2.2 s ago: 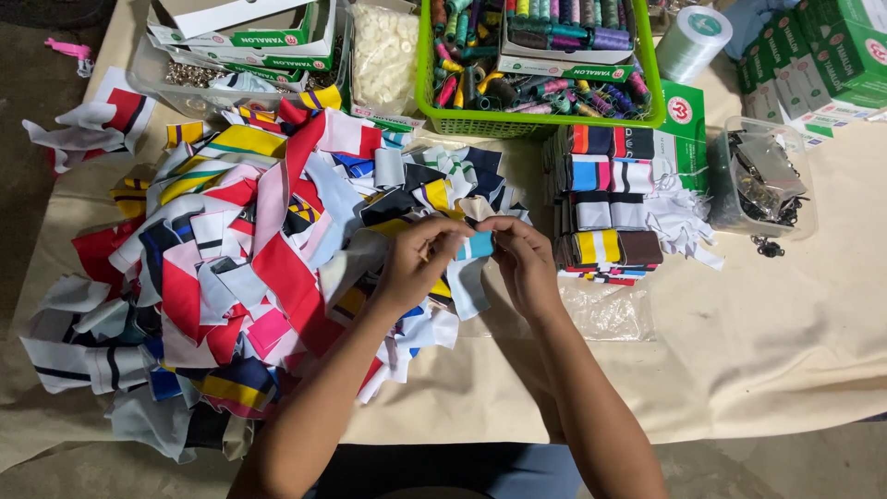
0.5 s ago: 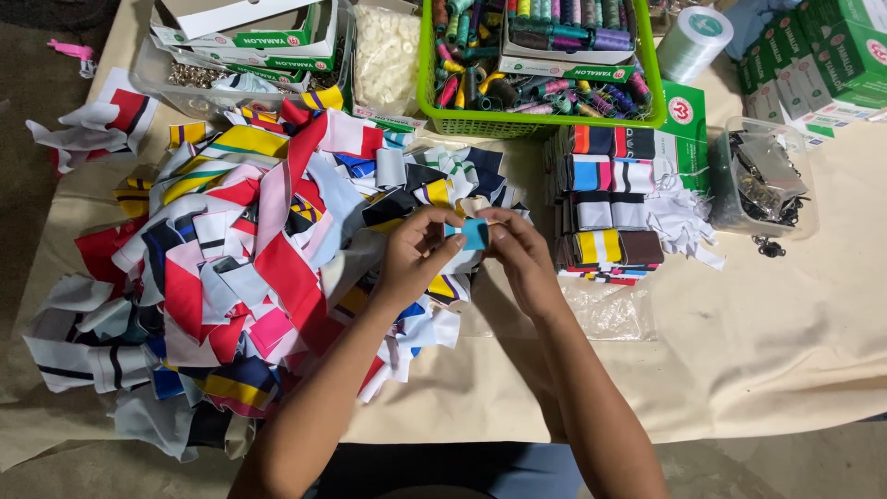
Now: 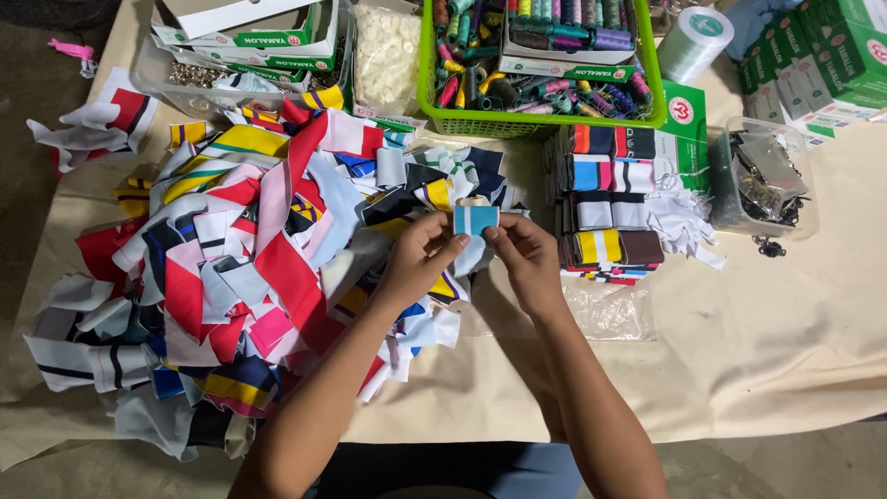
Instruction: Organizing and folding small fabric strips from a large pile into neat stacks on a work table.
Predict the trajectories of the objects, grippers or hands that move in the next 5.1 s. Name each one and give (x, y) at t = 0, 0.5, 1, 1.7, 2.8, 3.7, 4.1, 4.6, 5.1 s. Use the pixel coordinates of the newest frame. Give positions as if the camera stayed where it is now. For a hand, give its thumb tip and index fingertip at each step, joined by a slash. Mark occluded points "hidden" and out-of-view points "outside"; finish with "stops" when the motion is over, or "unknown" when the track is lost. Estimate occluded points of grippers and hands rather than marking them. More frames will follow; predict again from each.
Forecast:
teal and white fabric strip: (475, 225) (471, 240) (464, 233) (473, 242) (468, 233) (620, 167) (633, 171) (620, 170) (628, 170)
left hand: (470, 238)/(469, 230) (457, 233)/(466, 219) (463, 234)/(459, 212) (463, 232)/(461, 209) (461, 234)/(452, 215) (471, 253)/(472, 237) (473, 265)/(482, 248) (473, 266)/(480, 248) (458, 235)/(454, 218)
right hand: (488, 226)/(478, 217) (490, 230)/(481, 215) (504, 223)/(489, 201) (493, 233)/(474, 219) (478, 231)/(471, 227) (636, 166)/(637, 161) (650, 173)/(655, 161) (631, 187)/(620, 170) (525, 230)/(528, 210)

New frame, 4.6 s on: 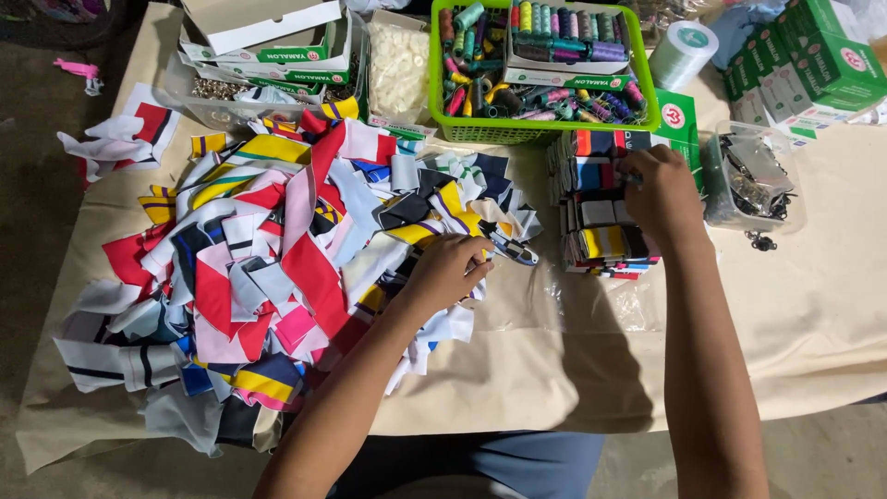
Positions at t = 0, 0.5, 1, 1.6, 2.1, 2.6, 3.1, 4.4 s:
yellow, purple and white fabric strip: (462, 220) (462, 220) (454, 246) (473, 219) (457, 209) (454, 226) (493, 245) (455, 224)
left hand: (488, 261)/(495, 245) (475, 231)/(472, 215) (446, 221)/(448, 210) (473, 225)/(470, 205) (465, 223)/(472, 225) (449, 200)/(457, 197) (466, 212)/(449, 231) (425, 193)/(414, 164)
right hand: (633, 185)/(623, 169) (538, 226)/(540, 206) (475, 229)/(470, 218) (487, 224)/(494, 217) (469, 241)/(478, 206) (455, 275)/(445, 280) (531, 208)/(507, 188) (498, 248)/(464, 243)

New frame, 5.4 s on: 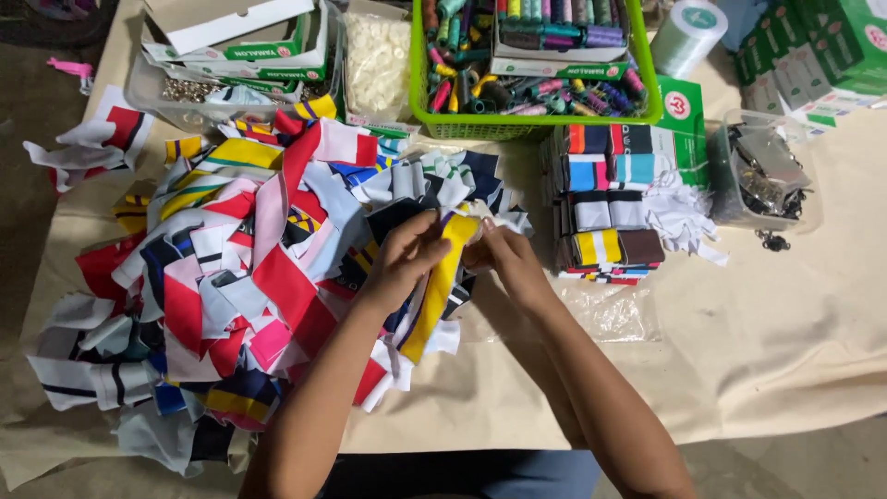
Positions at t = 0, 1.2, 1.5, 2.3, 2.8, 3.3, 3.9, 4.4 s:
yellow, purple and white fabric strip: (439, 274) (461, 252) (454, 251) (469, 252) (462, 247) (466, 242) (462, 239) (464, 234)
left hand: (454, 243)/(460, 218) (470, 240)/(450, 261) (453, 226)/(441, 241) (470, 248)/(467, 255) (464, 241)/(456, 237) (461, 230)/(457, 237) (463, 238)/(462, 232) (457, 243)/(461, 232)
right hand: (485, 218)/(469, 238) (474, 233)/(461, 221) (460, 257)/(457, 251) (476, 242)/(471, 233) (468, 240)/(464, 242) (462, 249)/(459, 245) (470, 246)/(468, 246) (470, 242)/(467, 238)

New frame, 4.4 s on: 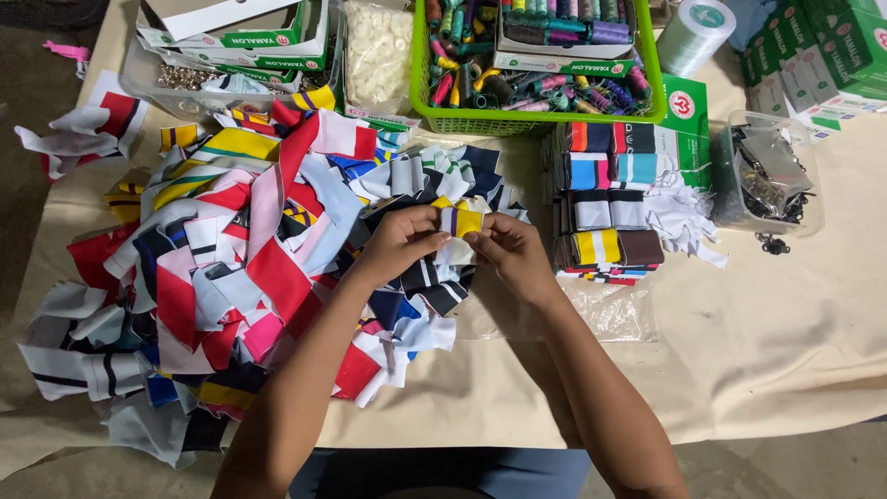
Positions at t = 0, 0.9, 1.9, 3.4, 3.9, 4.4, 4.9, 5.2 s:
left hand: (453, 237)/(457, 227) (451, 237)/(452, 227) (456, 235)/(456, 236) (460, 234)/(461, 231) (449, 233)/(450, 228) (450, 232)/(452, 225) (446, 236)/(452, 226) (438, 218)/(455, 222)
right hand: (466, 236)/(463, 232) (485, 226)/(470, 199) (471, 235)/(466, 236) (479, 226)/(469, 222) (466, 230)/(456, 232) (461, 230)/(454, 227) (470, 230)/(458, 223) (474, 237)/(460, 228)

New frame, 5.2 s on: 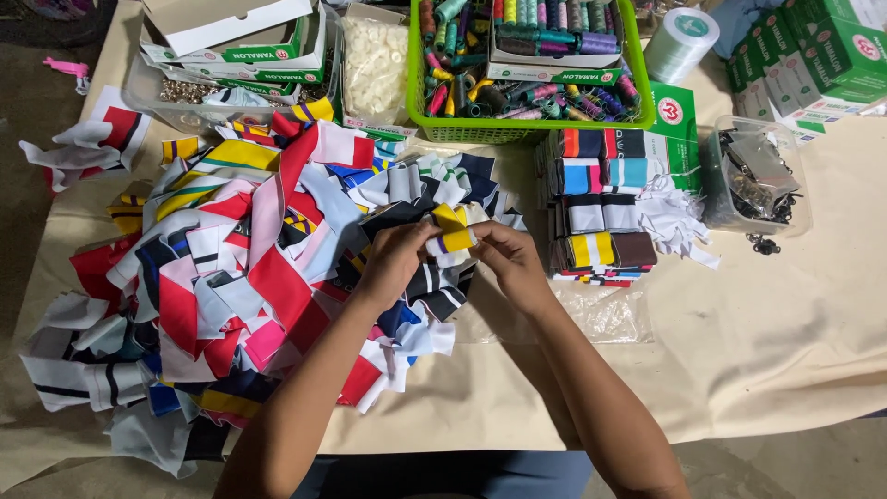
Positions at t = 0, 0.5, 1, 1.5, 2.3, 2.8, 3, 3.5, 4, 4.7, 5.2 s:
left hand: (437, 226)/(454, 230) (459, 253)/(456, 244) (451, 241)/(450, 216) (448, 239)/(446, 232) (454, 244)/(455, 232) (459, 249)/(460, 237) (451, 242)/(454, 238) (450, 240)/(450, 238) (445, 236)/(449, 230) (448, 243)/(455, 236) (459, 242)/(459, 243)
right hand: (472, 244)/(459, 236) (486, 244)/(462, 241) (474, 236)/(465, 232) (469, 236)/(460, 232) (460, 238)/(458, 240) (467, 237)/(460, 242) (465, 236)/(458, 238) (466, 239)/(459, 240) (467, 236)/(455, 226) (481, 232)/(466, 217) (470, 236)/(463, 228)

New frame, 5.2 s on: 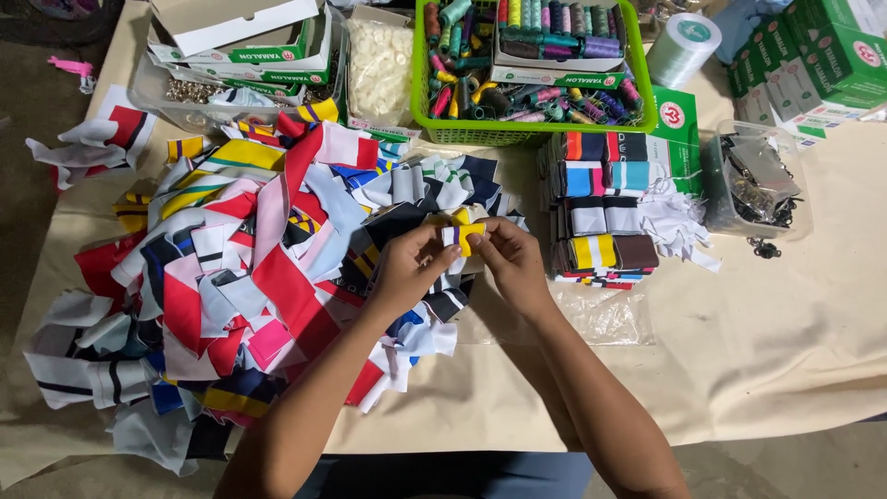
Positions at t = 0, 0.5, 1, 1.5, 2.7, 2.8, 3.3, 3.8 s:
yellow, purple and white fabric strip: (464, 240) (461, 230) (467, 239) (458, 243) (459, 233) (453, 233) (396, 237) (443, 233)
left hand: (463, 242)/(463, 243) (461, 243)/(456, 244) (436, 234)/(447, 236) (452, 242)/(454, 232) (456, 239)/(452, 238) (451, 236)/(444, 236) (351, 189)/(350, 193) (333, 182)/(330, 180)
right hand: (474, 236)/(466, 228) (467, 237)/(462, 231) (480, 236)/(463, 230) (459, 248)/(453, 244) (463, 245)/(457, 234) (444, 254)/(440, 235) (442, 292)/(437, 309) (533, 287)/(531, 271)

